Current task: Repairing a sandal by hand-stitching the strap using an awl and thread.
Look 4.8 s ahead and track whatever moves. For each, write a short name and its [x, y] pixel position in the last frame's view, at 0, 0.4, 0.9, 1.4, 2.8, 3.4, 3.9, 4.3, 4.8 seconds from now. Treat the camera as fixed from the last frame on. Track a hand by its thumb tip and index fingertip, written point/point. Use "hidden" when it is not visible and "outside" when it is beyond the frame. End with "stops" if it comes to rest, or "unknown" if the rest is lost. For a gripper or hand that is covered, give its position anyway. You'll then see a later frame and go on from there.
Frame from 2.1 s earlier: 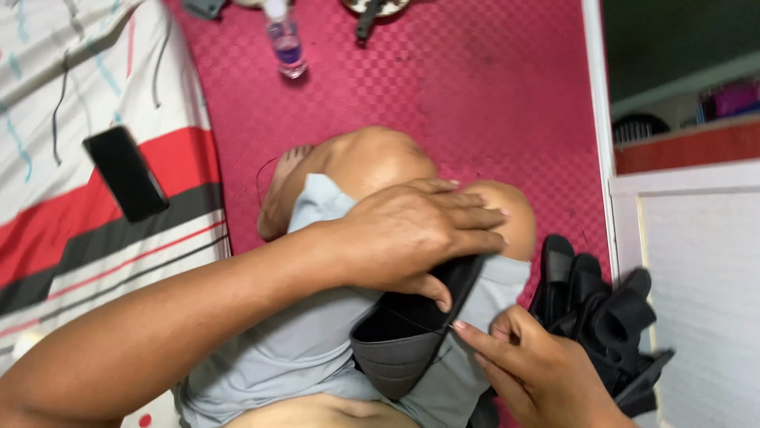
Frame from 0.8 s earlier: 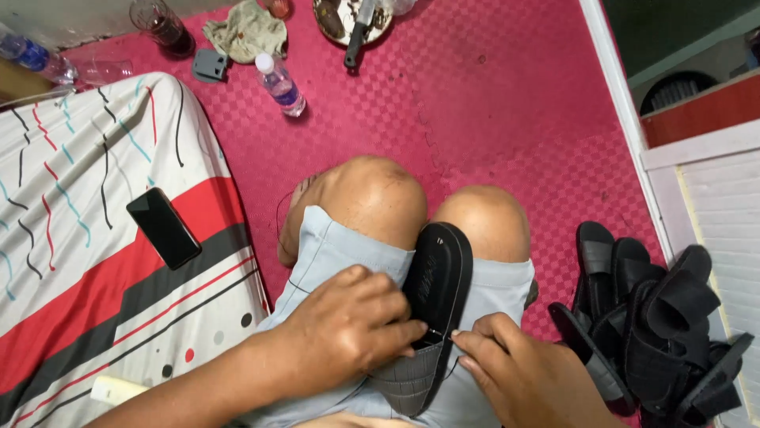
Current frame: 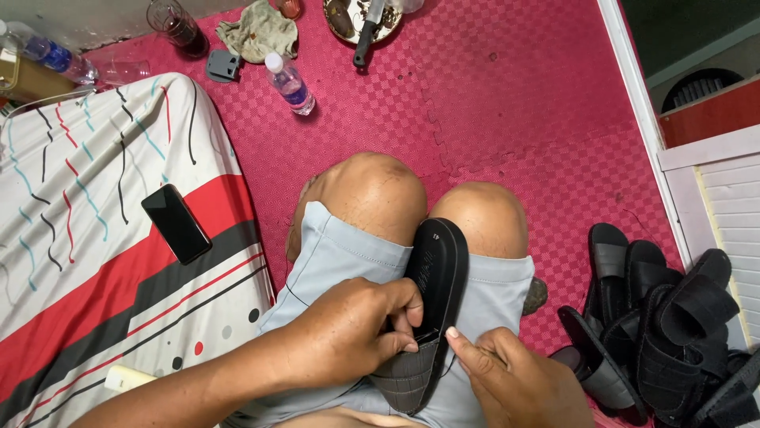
black slide sandal with grey strap: [427, 311] [430, 325] [431, 325] [423, 316] [421, 326] [431, 316] [427, 313] [428, 313] [415, 319]
wooden-handled stitching awl: [484, 352] [503, 364] [520, 385] hidden hidden hidden [455, 331] [456, 330] hidden
black stitching thread: [425, 336] [464, 342] [471, 347] [367, 299] [416, 325] [416, 325] [420, 338] [414, 336] [341, 322]
left hand: [407, 344]/[415, 324] [453, 372]/[459, 294] [449, 365]/[476, 312] [238, 209]/[253, 211] [447, 311]/[469, 241] [435, 342]/[442, 296] [406, 325]/[398, 329] [401, 323]/[392, 331] [430, 301]/[459, 236]
right hand: [475, 360]/[452, 335] [490, 363]/[489, 324] [614, 356]/[566, 380] [549, 384]/[532, 342] [490, 365]/[461, 327] [488, 366]/[457, 327] [489, 366]/[453, 330] [489, 364]/[454, 329] [487, 356]/[450, 328]

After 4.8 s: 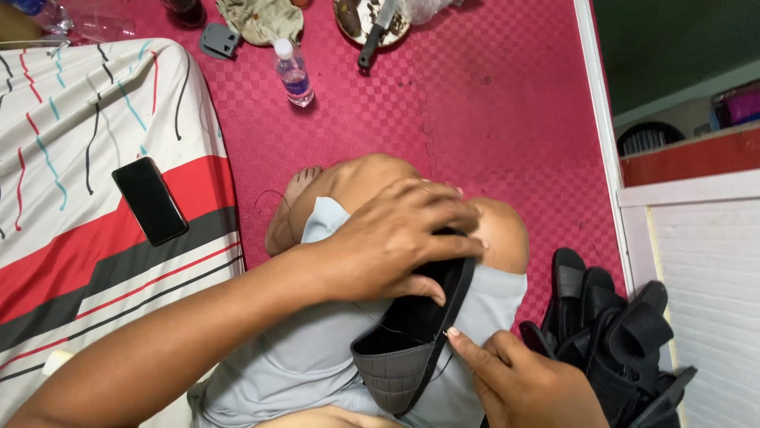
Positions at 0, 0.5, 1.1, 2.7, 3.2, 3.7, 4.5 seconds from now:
black slide sandal with grey strap: [416, 323] [417, 321] [435, 311] [428, 326] [449, 327] stops
wooden-handled stitching awl: hidden hidden [460, 338] [509, 375] hidden hidden hidden
black stitching thread: [398, 334] [398, 334] [309, 262] [472, 345] [550, 397] [384, 304] [330, 266]
left hand: [445, 307]/[480, 248] [448, 304]/[480, 250] [427, 336]/[406, 325] [451, 368]/[503, 307] [425, 384]/[438, 375] [317, 270]/[338, 276] [460, 365]/[466, 284]
right hand: [483, 364]/[454, 334] [481, 354]/[452, 331] [458, 349]/[453, 333] [545, 375]/[500, 373] unknown

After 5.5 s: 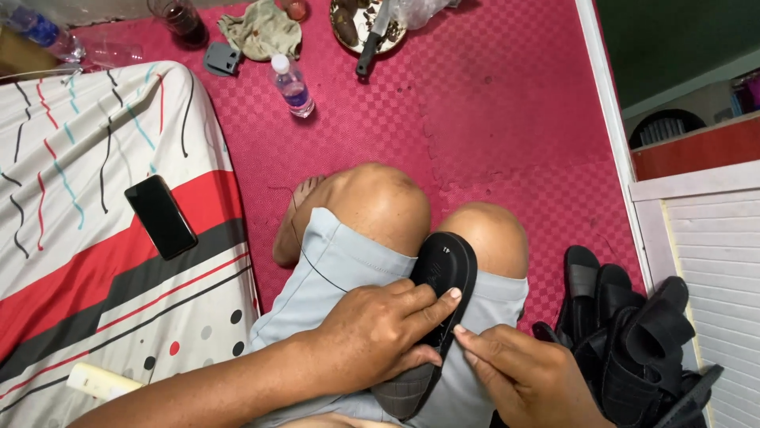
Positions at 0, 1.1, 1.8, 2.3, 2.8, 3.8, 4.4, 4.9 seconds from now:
wooden-handled stitching awl: hidden hidden [533, 381] hidden hidden [480, 343] [475, 341] [471, 339]
black stitching thread: [323, 276] [301, 302] [479, 346] [417, 317] [353, 286] [324, 269] stops
left hand: [443, 363]/[456, 295] [424, 353]/[424, 318] [446, 379]/[481, 322] [485, 408]/[520, 309] [242, 180]/[266, 180] [446, 357]/[452, 296] stops
right hand: [469, 358]/[454, 333] [501, 375]/[479, 346] [542, 372]/[546, 400] unknown

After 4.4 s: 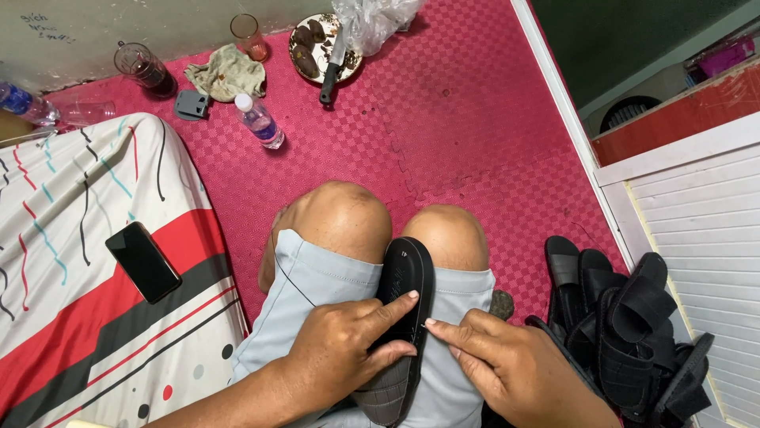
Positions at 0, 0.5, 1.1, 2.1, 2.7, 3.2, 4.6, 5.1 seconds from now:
black slide sandal with grey strap: [398, 329] [397, 325] [398, 323] [401, 325] [401, 326] [397, 326] [394, 342] [374, 343]
wooden-handled stitching awl: [439, 332] [435, 331] [431, 330] [436, 336] [442, 337] [433, 333] [467, 359] hidden
black stitching thread: [296, 287] [296, 287] [296, 287] [296, 287] [296, 287] [296, 287] [441, 334] hidden
left hand: [416, 351]/[414, 293] [415, 347]/[414, 291] [410, 348]/[412, 293] [407, 353]/[414, 297] [411, 347]/[417, 297] [410, 348]/[413, 295] [398, 360]/[449, 265] [409, 291]/[426, 263]
right hand: [458, 354]/[428, 325] [453, 357]/[428, 322] [436, 342]/[422, 323] [447, 347]/[420, 326] [455, 347]/[426, 325] [428, 343]/[428, 328] [474, 325]/[474, 308] unknown

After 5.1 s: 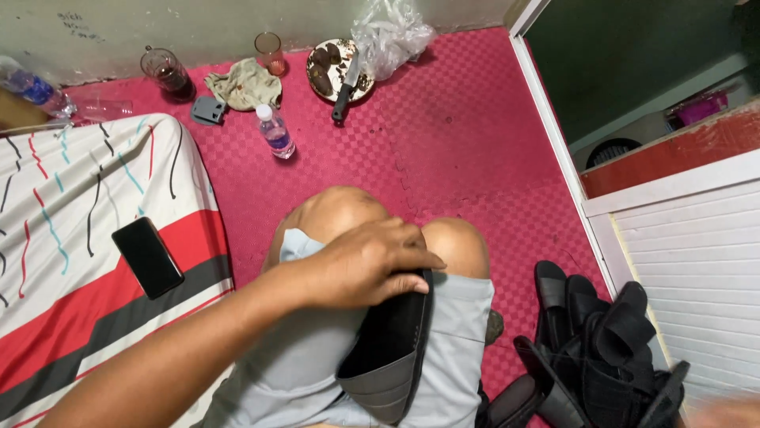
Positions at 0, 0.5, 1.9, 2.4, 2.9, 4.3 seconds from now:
black slide sandal with grey strap: [389, 339] [401, 334] [424, 324] [395, 338] [402, 323] [409, 322]
wooden-handled stitching awl: hidden hidden [468, 356] [484, 394] hidden [441, 324]
black stitching thread: hidden hidden [486, 316] [451, 332] hidden [307, 287]
left hand: [427, 290]/[441, 267] [446, 233]/[444, 237] [442, 307]/[450, 236] [401, 375]/[406, 304] [352, 287]/[363, 313] [426, 349]/[423, 275]

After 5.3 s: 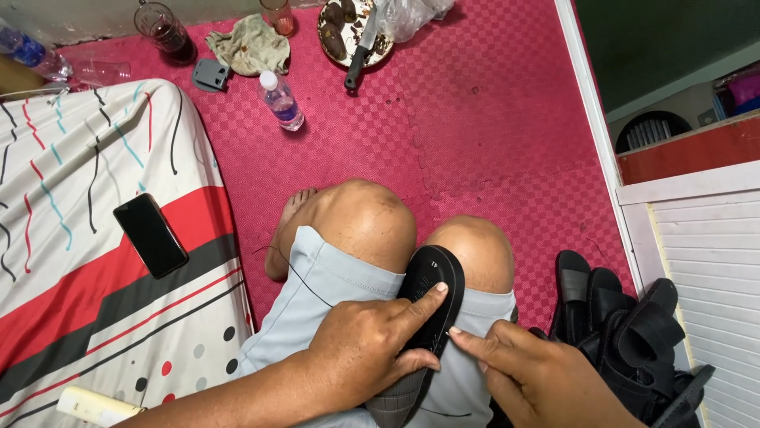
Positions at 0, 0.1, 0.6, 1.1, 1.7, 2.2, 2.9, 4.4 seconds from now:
wooden-handled stitching awl: hidden hidden hidden [474, 349] [469, 355] [508, 363] hidden [474, 338]
black stitching thread: [309, 287] [309, 287] [309, 287] [295, 291] [289, 312] [468, 339] hidden [323, 294]
left hand: [441, 368]/[441, 287] [441, 367]/[441, 287] [434, 365]/[440, 284] [392, 352]/[373, 355] [422, 358]/[417, 326] [435, 383]/[469, 281] [460, 397]/[456, 383] [449, 373]/[448, 289]
right hand: [488, 370]/[451, 331] [487, 371]/[452, 334] [477, 349]/[446, 334] [469, 356]/[456, 330] [454, 355]/[458, 335] [500, 362]/[497, 327] [655, 393]/[650, 384] [491, 364]/[464, 328]

